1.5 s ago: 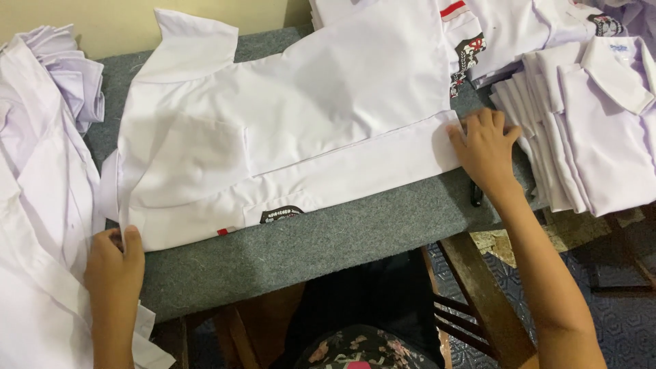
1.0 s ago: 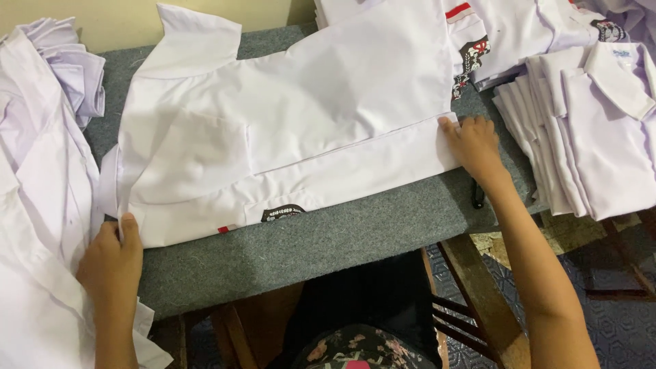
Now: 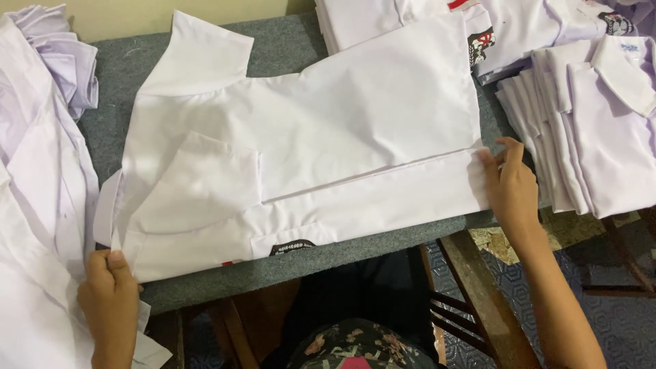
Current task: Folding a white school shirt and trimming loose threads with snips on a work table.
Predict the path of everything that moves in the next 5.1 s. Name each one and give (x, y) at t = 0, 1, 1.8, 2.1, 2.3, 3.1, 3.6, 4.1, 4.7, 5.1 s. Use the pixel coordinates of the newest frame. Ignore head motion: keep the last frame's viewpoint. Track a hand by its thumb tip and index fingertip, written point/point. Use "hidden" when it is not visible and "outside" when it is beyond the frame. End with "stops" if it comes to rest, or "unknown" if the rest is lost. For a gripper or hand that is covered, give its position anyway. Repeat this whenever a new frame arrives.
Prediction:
left hand: (115, 255)/(122, 263) (191, 262)/(193, 252) (236, 238)/(246, 235) (242, 239)/(251, 228) (243, 240)/(251, 227) (244, 237)/(253, 227) (242, 240)/(255, 230) (244, 239)/(255, 230) (301, 240)/(304, 208) (350, 245)/(345, 205)
right hand: (484, 155)/(499, 142) (494, 124)/(490, 124) (490, 94)/(503, 87) (490, 104)/(493, 92) (477, 103)/(473, 95) (503, 103)/(499, 99) (476, 98)/(470, 104) (518, 90)/(499, 122) (328, 232)/(308, 215) (354, 244)/(346, 207)

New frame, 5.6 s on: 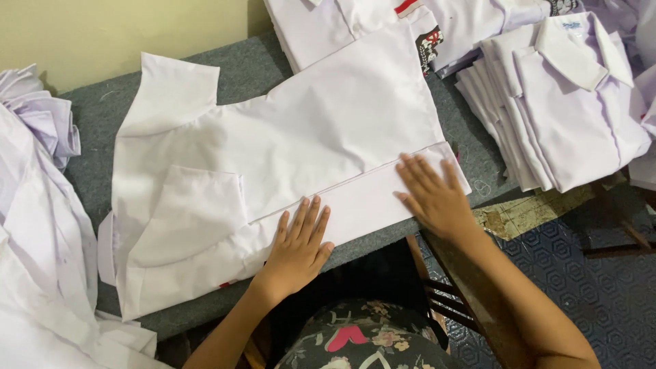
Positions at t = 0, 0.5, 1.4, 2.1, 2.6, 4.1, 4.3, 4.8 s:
left hand: (332, 245)/(328, 210) (327, 236)/(332, 207) (218, 258)/(205, 231) (181, 266)/(138, 259) (320, 233)/(328, 206) (339, 229)/(322, 192) stops
right hand: (399, 195)/(394, 163) (371, 213)/(362, 185) (236, 286)/(220, 249) (263, 277)/(245, 247) (355, 216)/(342, 195) (448, 165)/(445, 153) (413, 180)/(403, 169) (420, 181)/(419, 164)

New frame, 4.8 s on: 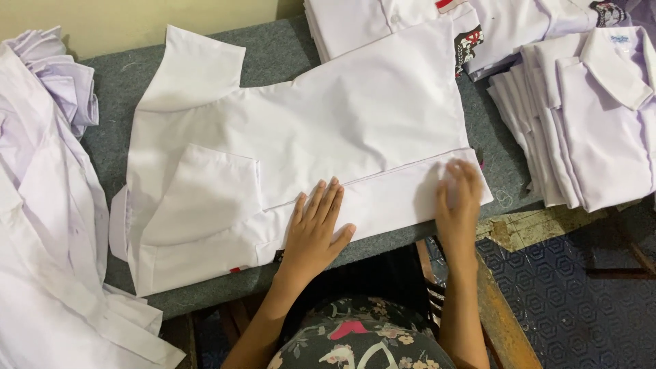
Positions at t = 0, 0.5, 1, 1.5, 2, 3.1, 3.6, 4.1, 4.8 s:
white short-sleeved school shirt: (299, 157) (299, 157) (299, 157) (299, 157) (300, 153) (282, 163) (284, 162) (286, 163) (291, 159)
left hand: (355, 227)/(342, 189) (342, 220)/(340, 187) (224, 235)/(252, 219) (113, 266)/(124, 251) (214, 216)/(197, 194) (159, 232)/(160, 213) (172, 226)/(169, 209) (168, 226)/(169, 208) (174, 214)/(152, 197)
right hand: (444, 187)/(445, 169) (353, 228)/(340, 210) (333, 231)/(330, 198) (336, 234)/(331, 199) (257, 175)/(267, 155) (248, 252)/(234, 247) (256, 253)/(240, 249) (259, 233)/(245, 225) (247, 227)/(245, 206)

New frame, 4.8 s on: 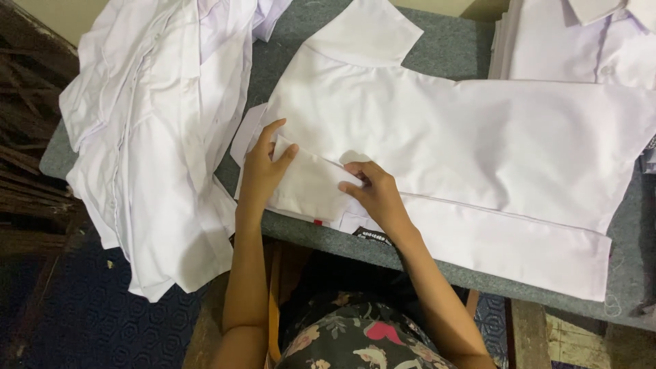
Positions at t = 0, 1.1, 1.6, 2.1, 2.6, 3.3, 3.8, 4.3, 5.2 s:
left hand: (295, 145)/(283, 122) (279, 147)/(275, 141) (312, 165)/(314, 145) (314, 175)/(308, 144) (307, 171)/(307, 145) (292, 164)/(306, 146) (331, 180)/(338, 156) stops
right hand: (340, 190)/(348, 171) (350, 193)/(357, 185) (340, 185)/(333, 173) (316, 201)/(333, 169) (325, 240)/(320, 233) (328, 231)/(328, 217) (377, 221)/(381, 188) (480, 214)/(484, 190) (498, 252)/(516, 231)

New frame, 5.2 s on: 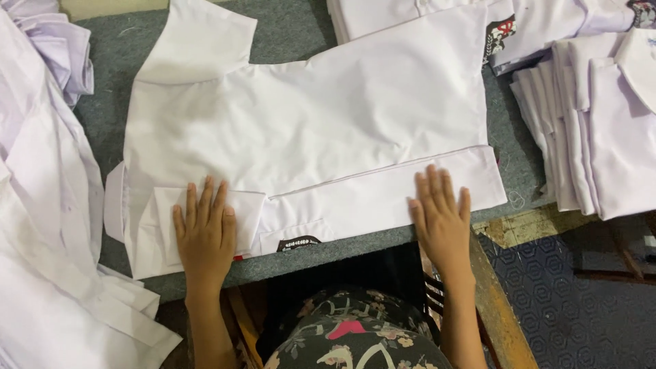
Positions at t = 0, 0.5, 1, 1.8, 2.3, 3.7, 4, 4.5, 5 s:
left hand: (229, 210)/(225, 182) (230, 210)/(221, 182) (198, 232)/(159, 208) (183, 241)/(153, 217) (188, 247)/(143, 220) (118, 259)/(110, 258) (126, 270)/(120, 263) (213, 241)/(201, 216) (331, 236)/(317, 198)
right hand: (411, 200)/(419, 173) (449, 179)/(465, 160) (292, 250)/(280, 237) (299, 252)/(285, 221) (409, 208)/(408, 175) (500, 190)/(508, 201) (499, 191)/(509, 203) (423, 194)/(424, 179) (357, 233)/(349, 202)

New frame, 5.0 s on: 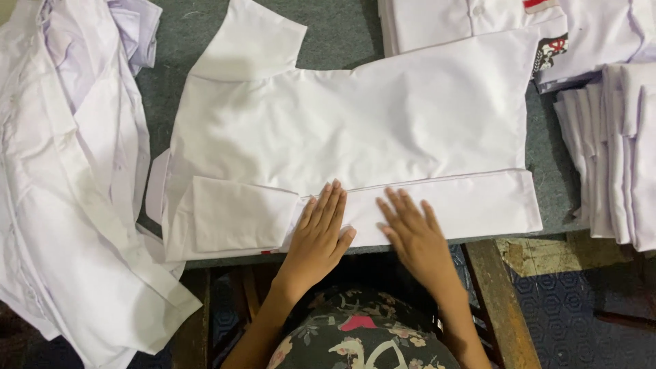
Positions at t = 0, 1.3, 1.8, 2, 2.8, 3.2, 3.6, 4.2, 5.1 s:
left hand: (355, 231)/(345, 192) (353, 232)/(343, 192) (352, 236)/(347, 195) (319, 200)/(318, 165) (270, 176)/(272, 156) stops
right hand: (380, 232)/(375, 200) (492, 179)/(499, 169) (472, 177)/(482, 158) (372, 187)/(365, 159) (317, 175)/(319, 163) (328, 161)/(329, 156) (398, 131)/(398, 130) (323, 162)/(321, 156) (539, 126)/(559, 116)

